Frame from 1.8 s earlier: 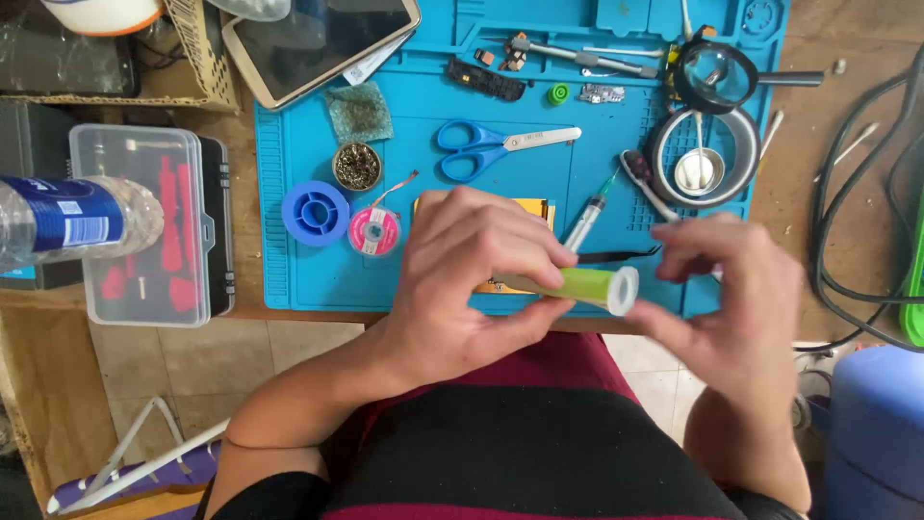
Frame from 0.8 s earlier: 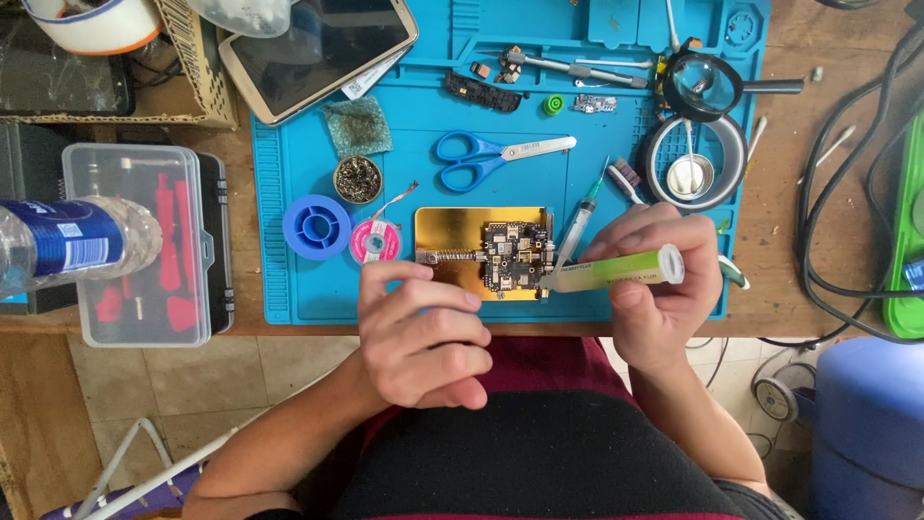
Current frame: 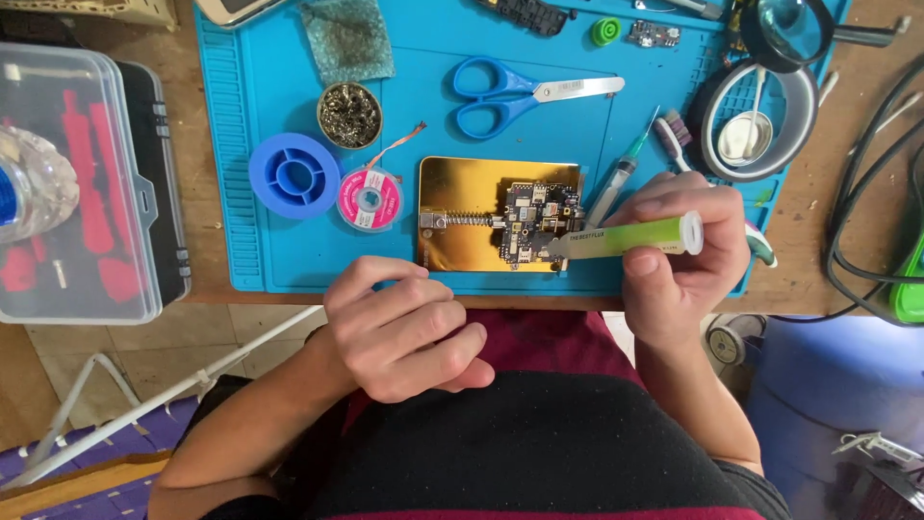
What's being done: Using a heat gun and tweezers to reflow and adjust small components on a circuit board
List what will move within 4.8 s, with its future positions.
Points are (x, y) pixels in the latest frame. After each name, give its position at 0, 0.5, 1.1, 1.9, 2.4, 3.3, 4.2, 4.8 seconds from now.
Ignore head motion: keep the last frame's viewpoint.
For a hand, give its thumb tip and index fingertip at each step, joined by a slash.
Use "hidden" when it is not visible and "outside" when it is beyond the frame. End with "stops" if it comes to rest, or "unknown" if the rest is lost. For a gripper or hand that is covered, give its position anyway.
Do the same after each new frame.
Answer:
green flux syringe tube: (624, 240) (600, 254) (596, 263) (598, 277) (595, 277) (580, 279) (579, 271) (596, 262)
left hand: (499, 381)/(471, 339) (497, 366)/(470, 331) (492, 366)/(463, 330) (491, 362)/(462, 328) stops
right hand: (635, 255)/(650, 215) (588, 273)/(617, 233) (590, 281)/(620, 245) (612, 293)/(627, 273) (607, 295)/(617, 277) (604, 311)/(606, 310) (607, 302)/(607, 306) (618, 276)/(630, 271)

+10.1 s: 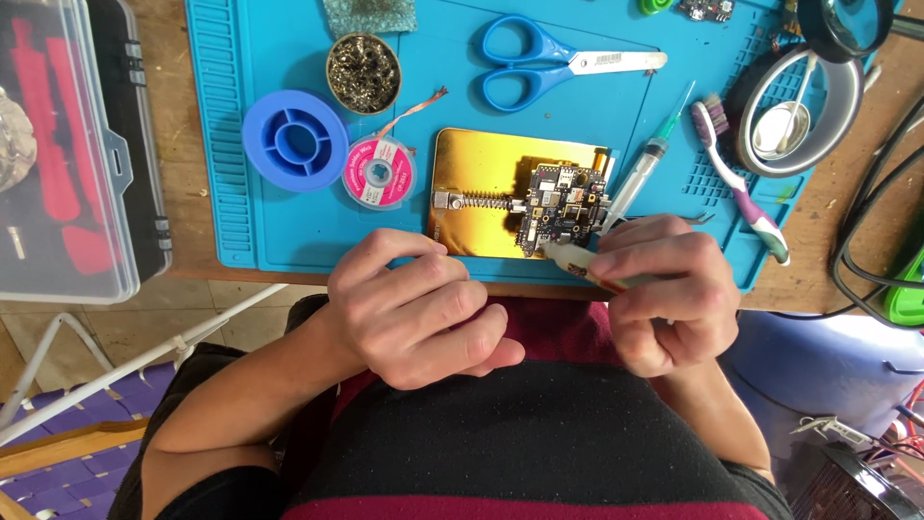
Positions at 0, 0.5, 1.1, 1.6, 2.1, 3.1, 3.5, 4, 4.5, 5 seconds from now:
green flux syringe tube: (599, 272) (596, 278) (598, 268) (625, 260) (633, 248) (613, 270) (610, 273) (613, 278) (603, 278) (613, 268)
right hand: (628, 311)/(623, 307) (621, 313)/(620, 313) (620, 308)/(618, 303) (645, 281)/(667, 263) (650, 258)/(708, 229) (610, 290)/(662, 279) (600, 293)/(659, 280) (605, 296)/(662, 282) (590, 305)/(652, 297) (611, 288)/(672, 276)

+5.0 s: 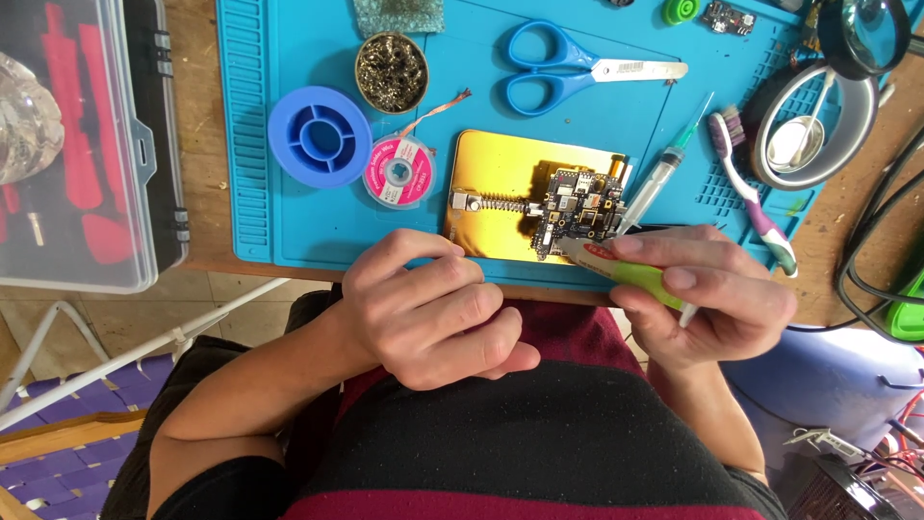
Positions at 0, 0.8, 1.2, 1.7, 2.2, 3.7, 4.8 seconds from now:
green flux syringe tube: (627, 273) (623, 255) (655, 260) (621, 274) (620, 283) (610, 292) (703, 287)
right hand: (623, 293)/(685, 283) (603, 270)/(662, 236) (647, 269)/(702, 239) (610, 291)/(667, 269) (606, 302)/(660, 293) (596, 312)/(649, 307) (740, 303)/(751, 304)

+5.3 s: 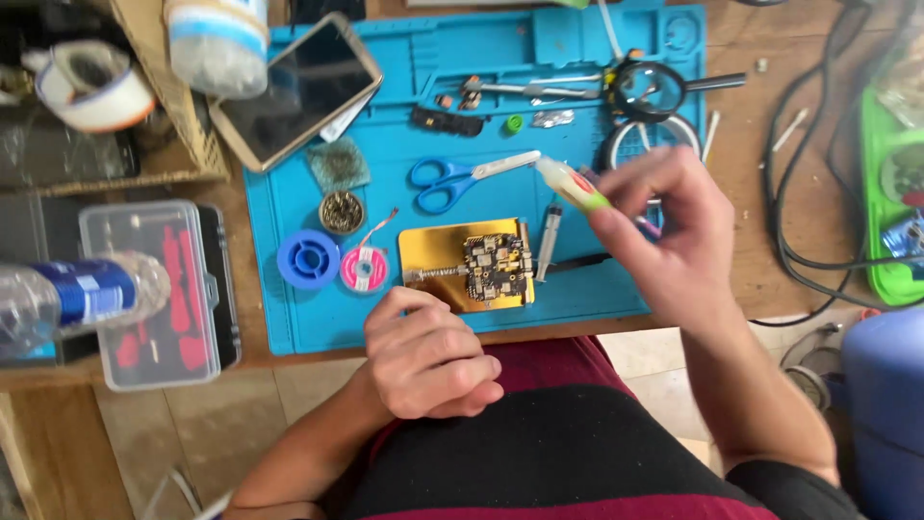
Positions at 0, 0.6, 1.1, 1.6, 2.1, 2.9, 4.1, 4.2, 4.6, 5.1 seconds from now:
green flux syringe tube: (583, 194) (508, 58) (508, 36) stops
black heat gun: hidden outside outside outside outside outside (662, 234) (632, 269) (609, 271) (792, 177)
left hand: (498, 390)/(491, 366) (534, 394)/(516, 376) unknown
right hand: (591, 206)/(628, 212) (535, 63)/(543, 61) (833, 42)/outside outside outside (803, 193)/(862, 135) (551, 442)/(537, 381) (582, 390)/(544, 249) (692, 296)/(606, 335) (778, 337)/(728, 250)

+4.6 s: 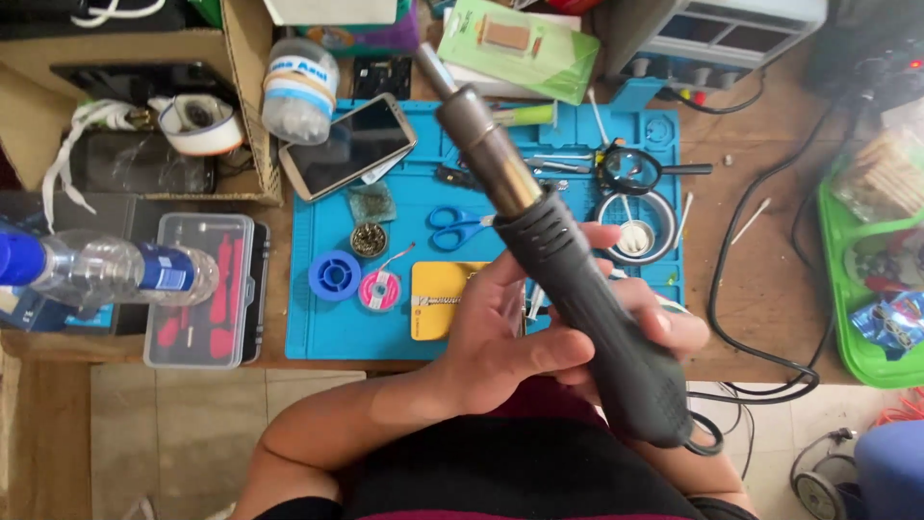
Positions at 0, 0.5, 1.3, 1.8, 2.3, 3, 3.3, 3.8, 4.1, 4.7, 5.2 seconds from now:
black heat gun: (563, 263) (711, 221) (702, 249) (704, 243) (767, 235) (725, 253) (707, 245) (694, 254) (686, 257) (679, 255) (677, 257)
black curved tweezers: (574, 308) (574, 308) (574, 308) (574, 308) (605, 320) (444, 328) (456, 336) stops
left hand: (583, 345)/(598, 249) (534, 389)/(502, 387) (465, 219)/(463, 223) (565, 316)/(561, 300) (589, 299)/(582, 318) (441, 330)/(431, 315) (442, 319)/(463, 314) (438, 328)/(455, 335) (433, 330)/(452, 336) (442, 330)/(450, 340) (440, 334)/(454, 340)
right hand: (647, 318)/(579, 354) (721, 363)/(680, 287) (689, 397)/(777, 356) (754, 334)/(656, 301) (740, 384)/(710, 302) (737, 360)/(698, 285) (721, 353)/(690, 279) (712, 346)/(675, 268) (707, 347)/(672, 273) (705, 349)/(666, 272) (701, 355)/(662, 277)

